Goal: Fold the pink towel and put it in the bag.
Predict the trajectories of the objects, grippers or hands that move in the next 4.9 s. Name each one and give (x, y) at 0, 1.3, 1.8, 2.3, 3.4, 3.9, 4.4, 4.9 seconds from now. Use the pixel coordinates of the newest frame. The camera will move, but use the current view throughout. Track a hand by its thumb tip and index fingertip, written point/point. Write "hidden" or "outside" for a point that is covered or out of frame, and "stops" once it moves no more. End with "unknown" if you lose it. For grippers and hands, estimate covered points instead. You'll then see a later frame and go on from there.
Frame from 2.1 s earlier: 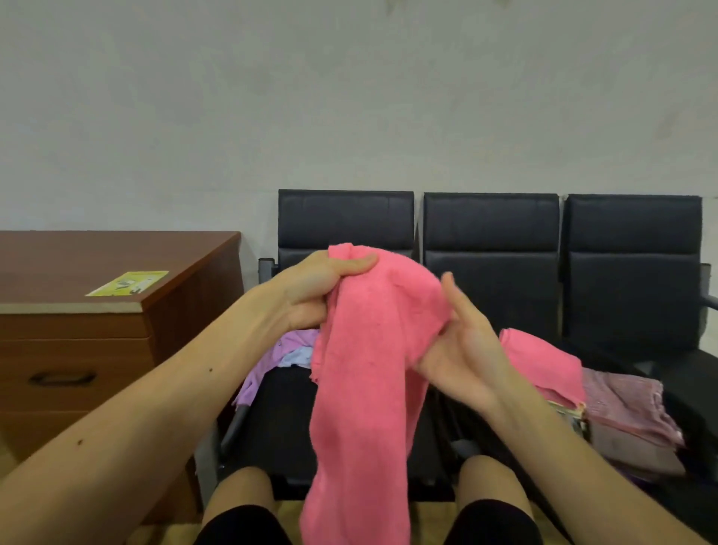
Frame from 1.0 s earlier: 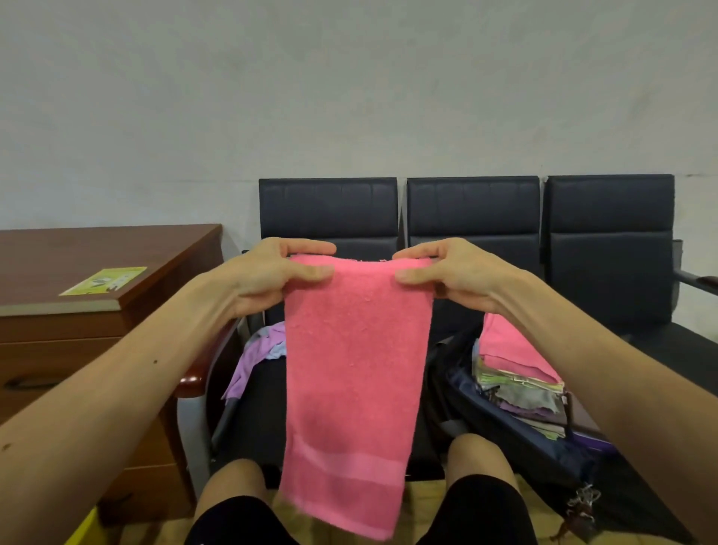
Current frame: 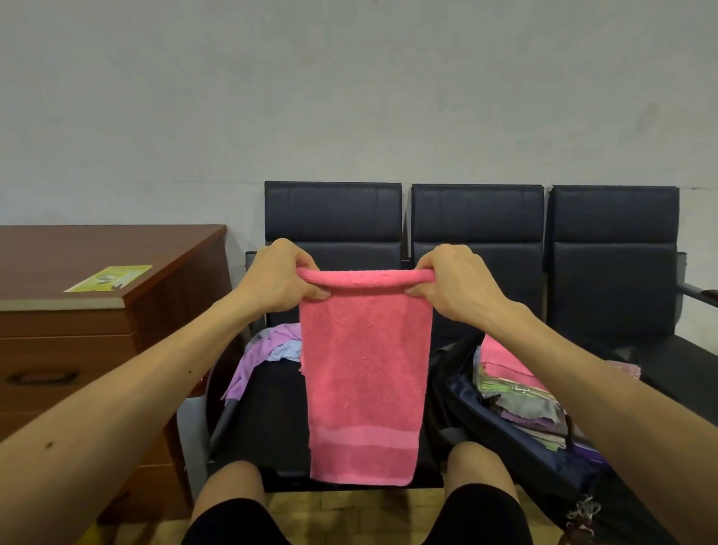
pink towel with woven band: (366, 371) (359, 370) (358, 384) (356, 377) (351, 373) (361, 376) (371, 372) (429, 356)
left hand: (329, 294)/(321, 282) (295, 245)/(300, 245) (288, 266)/(327, 297) (332, 304)/(321, 277) (318, 311)/(325, 294) (319, 332)/(326, 321) (333, 328)/(334, 324) (406, 285)/(410, 293)
right hand: (404, 284)/(414, 283) (369, 324)/(349, 318) (394, 278)/(376, 280) (398, 322)/(401, 326) (394, 312)/(387, 306) (393, 343)/(387, 332) (398, 348)/(410, 347) (454, 361)/(455, 344)

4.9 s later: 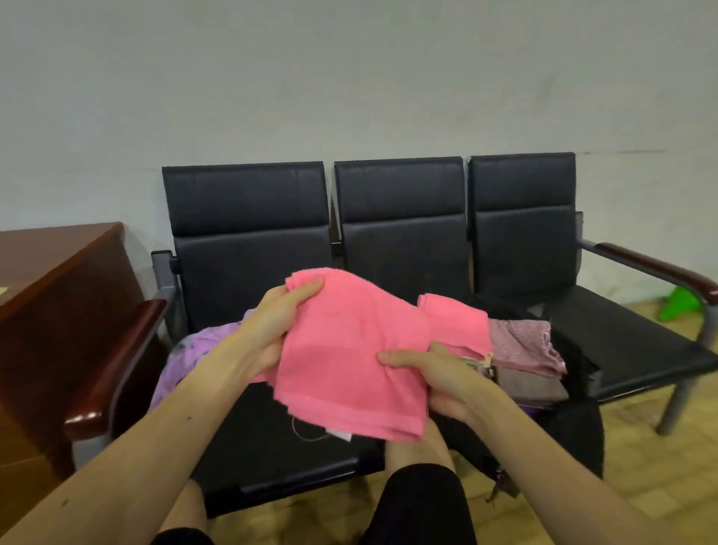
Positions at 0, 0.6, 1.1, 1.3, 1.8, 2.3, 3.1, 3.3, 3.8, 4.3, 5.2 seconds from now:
pink towel with woven band: (353, 355) (506, 360) (527, 337) (524, 345) (519, 335) stops
pink towel with white label: (266, 375) (266, 375) (266, 375) (266, 375) (266, 375) (266, 375) (279, 366) (278, 370) (283, 383) (332, 391) (317, 310)
left hand: (321, 282)/(329, 289) (483, 348)/(476, 337) (507, 326)/(501, 311) (502, 340)/(490, 324) (474, 310)/(475, 298) (305, 366)/(305, 365) (282, 396)/(282, 391) (285, 419)/(280, 419) (294, 389)/(292, 411) (297, 280)/(297, 290) (138, 145)/(147, 131)
right hand: (375, 361)/(376, 342) (526, 331)/(520, 334) (540, 324)/(542, 327) (535, 331)/(540, 329) (525, 327)/(547, 320) (327, 362)/(330, 354) (296, 397)/(296, 399) (290, 418)/(292, 417) (302, 418)/(306, 420) (275, 296)/(297, 297) (324, 222)/(324, 214)

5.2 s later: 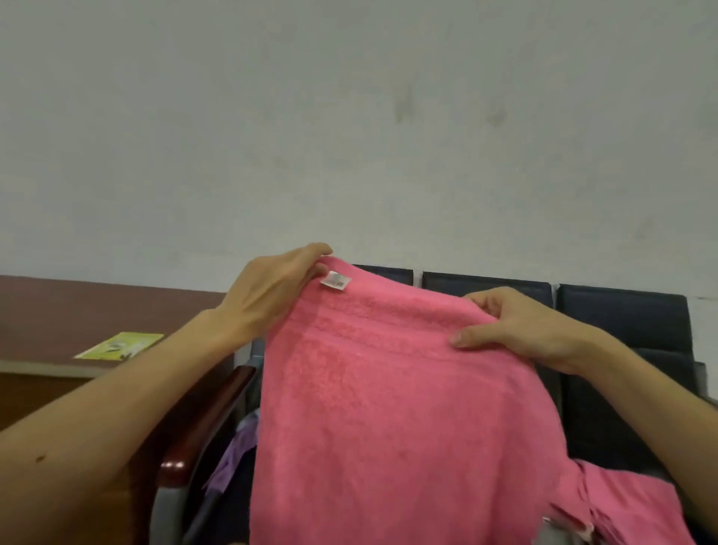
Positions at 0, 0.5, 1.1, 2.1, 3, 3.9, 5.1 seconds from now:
pink towel with white label: (404, 416) (363, 493) outside outside outside (357, 537) (341, 536)
left hand: (324, 267)/(327, 256) (294, 342)/(298, 359) (283, 494)/(287, 504) (359, 480)/(369, 494) (350, 476)/(364, 473) (329, 422)/(317, 448) (316, 414)/(326, 415)
right hand: (447, 344)/(447, 337) (460, 419)/(477, 416) (440, 514)/(456, 514) (370, 485)/(368, 508) (372, 497)/(365, 506) (389, 450)/(382, 445) (374, 525)/(361, 525)

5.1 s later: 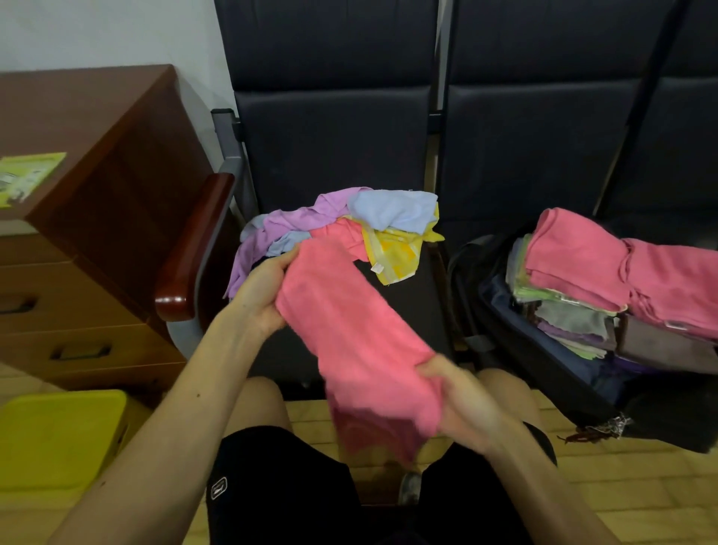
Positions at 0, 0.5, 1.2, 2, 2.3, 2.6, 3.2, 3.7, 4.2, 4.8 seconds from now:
pink towel with white label: (361, 346) (408, 349) (375, 365) (376, 348) (367, 328) (366, 328) (374, 337) (377, 339) (369, 363) (393, 364)
left hand: (308, 247)/(322, 245) (348, 313)/(391, 348) (356, 293)/(368, 302) (335, 282)/(303, 249) (325, 282)/(324, 256) (322, 281)/(318, 252) (328, 286)/(321, 269) (353, 255)/(350, 263) (332, 269)/(347, 277) (312, 298)/(371, 324)
right hand: (398, 377)/(383, 369) (448, 273)/(440, 269) (422, 310)/(405, 305) (408, 286)/(429, 231) (399, 290)/(406, 241) (404, 289)/(411, 244) (425, 289)/(430, 281) (416, 357)/(403, 323) (430, 369)/(374, 335) (444, 297)/(406, 305)

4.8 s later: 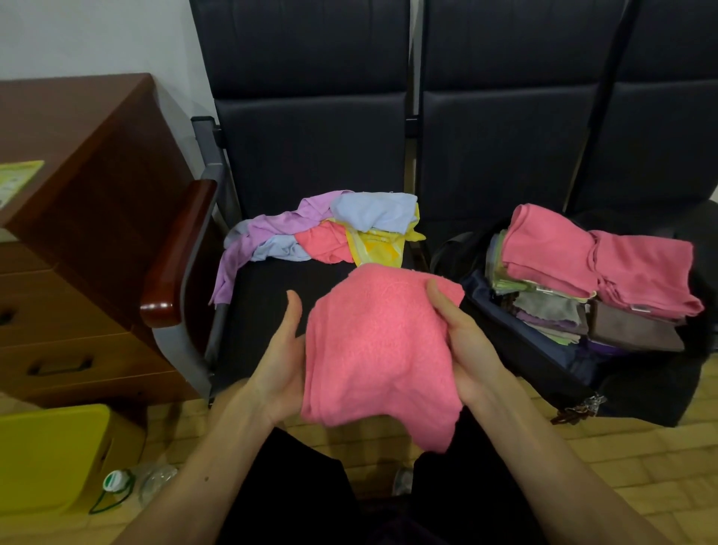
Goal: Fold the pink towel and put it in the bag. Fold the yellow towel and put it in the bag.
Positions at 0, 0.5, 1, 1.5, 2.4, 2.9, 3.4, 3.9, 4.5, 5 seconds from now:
pink towel with white label: (381, 351) (371, 343) (361, 334) (365, 329) (359, 332) (475, 284) (556, 265) (556, 246) (551, 243) (551, 243)
left hand: (302, 292)/(359, 316) (338, 313)/(333, 314) (334, 305)/(325, 280) (336, 312)/(327, 279) (349, 259)/(343, 255) (444, 262)/(452, 267) (539, 248)/(532, 235) (535, 236)/(532, 218) (391, 265)/(390, 265) (370, 279)/(373, 281)
right hand: (426, 284)/(391, 293) (391, 312)/(422, 287) (392, 320)/(394, 282) (399, 311)/(407, 280) (405, 328)/(394, 308) (513, 252)/(490, 254) (588, 256)/(587, 251) (590, 242)/(599, 234) (434, 260)/(433, 255) (380, 276)/(381, 279)

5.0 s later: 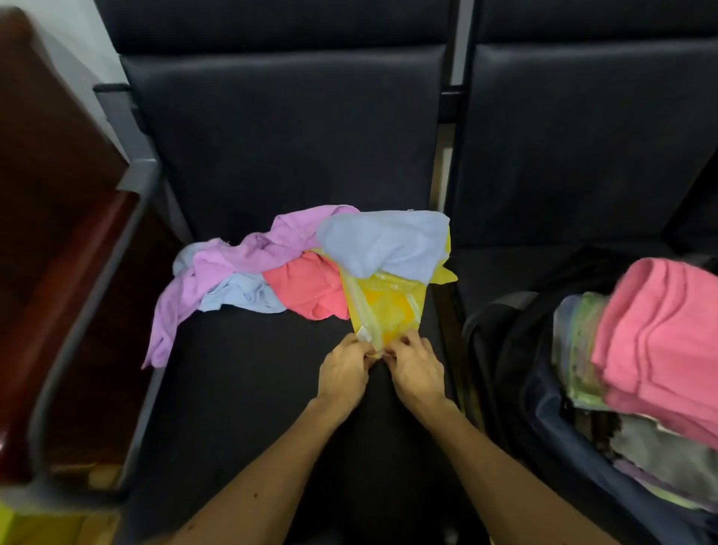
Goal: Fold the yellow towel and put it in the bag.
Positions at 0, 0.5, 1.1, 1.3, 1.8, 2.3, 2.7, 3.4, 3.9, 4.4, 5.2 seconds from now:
yellow patterned towel: (384, 306) (375, 365) (399, 427) (423, 399) hidden hidden hidden outside outside outside outside
light blue towel: (385, 243) (389, 312) outside stops
left hand: (372, 354)/(376, 354) (387, 431)/(365, 432) (368, 212)/(304, 220) (408, 460)/(314, 270) unknown
right hand: (387, 349)/(388, 347) (389, 423)/(384, 416) (394, 90)/(372, 171) unknown

